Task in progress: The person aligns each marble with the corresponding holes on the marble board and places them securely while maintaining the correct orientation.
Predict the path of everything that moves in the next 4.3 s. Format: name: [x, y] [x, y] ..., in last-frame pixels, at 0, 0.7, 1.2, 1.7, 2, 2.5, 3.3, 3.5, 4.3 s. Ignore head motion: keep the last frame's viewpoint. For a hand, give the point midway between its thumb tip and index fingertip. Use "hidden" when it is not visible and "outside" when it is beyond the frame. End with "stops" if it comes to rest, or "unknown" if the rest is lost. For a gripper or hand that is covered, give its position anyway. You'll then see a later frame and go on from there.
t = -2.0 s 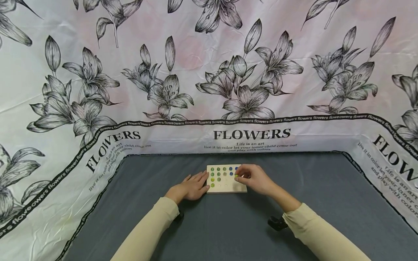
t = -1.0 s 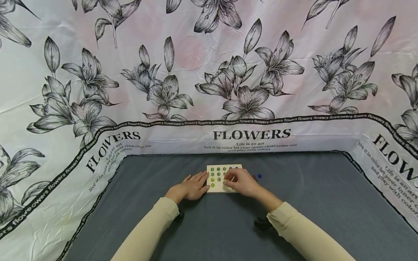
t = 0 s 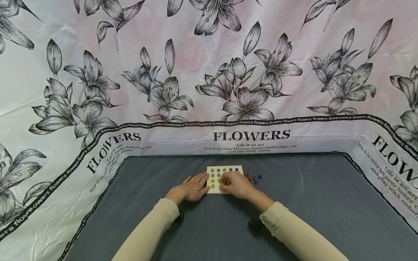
right hand: [223, 185] [222, 185] [222, 185] [226, 186] [231, 188] [241, 189] [261, 181] [263, 177] [261, 174]

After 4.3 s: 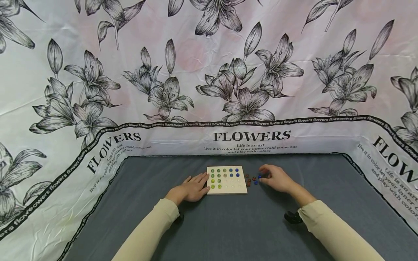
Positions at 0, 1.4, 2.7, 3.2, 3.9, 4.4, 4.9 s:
dark blue marble: [260, 177] [260, 177] [261, 178] [260, 179] [255, 179] [251, 179] [245, 179]
right hand: [261, 174] [261, 177] [262, 178] [261, 178] [257, 180] [253, 180] [246, 179]

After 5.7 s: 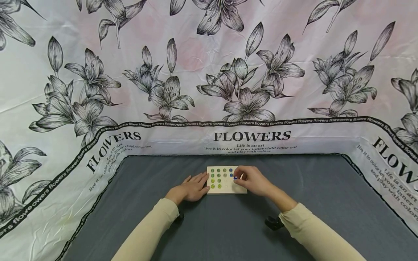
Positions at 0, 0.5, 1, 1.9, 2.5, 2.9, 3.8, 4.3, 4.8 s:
dark blue marble: [235, 178] [230, 178] [227, 179] stops
right hand: [237, 178] [231, 179] [229, 180] [228, 180] [228, 180] [229, 183] [250, 185] [256, 182] [259, 180]

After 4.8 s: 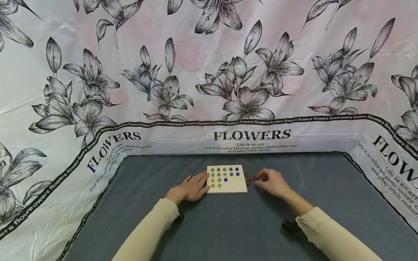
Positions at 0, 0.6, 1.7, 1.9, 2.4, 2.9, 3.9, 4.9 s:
blue marble: [256, 181] [255, 180] [260, 178] [259, 178] [254, 178] [250, 177] [238, 179] [228, 180]
right hand: [259, 179] [258, 180] [261, 179] [261, 178] [257, 177] [252, 177] [239, 179] [230, 181]

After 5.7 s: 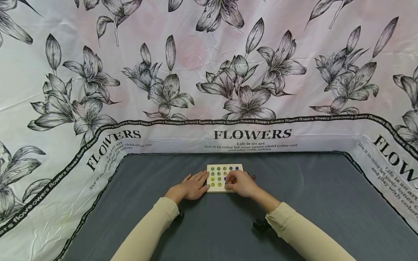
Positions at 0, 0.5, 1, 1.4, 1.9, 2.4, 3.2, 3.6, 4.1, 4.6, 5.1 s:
right hand: [229, 184] [229, 185] [228, 184] [229, 186] [237, 186] [246, 184] [256, 180] stops

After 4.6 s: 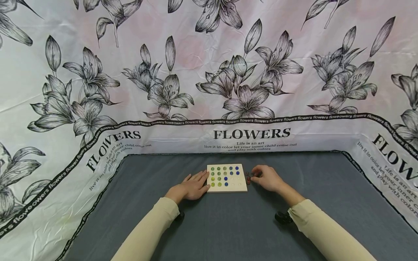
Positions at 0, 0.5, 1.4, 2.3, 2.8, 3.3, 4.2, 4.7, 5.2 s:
reddish-brown marble: [253, 175] [254, 176] [253, 175] [246, 176] [239, 176] [234, 177] stops
right hand: [254, 174] [256, 177] [255, 176] [247, 176] [240, 177] [236, 179] [234, 178] [236, 178] [248, 174]

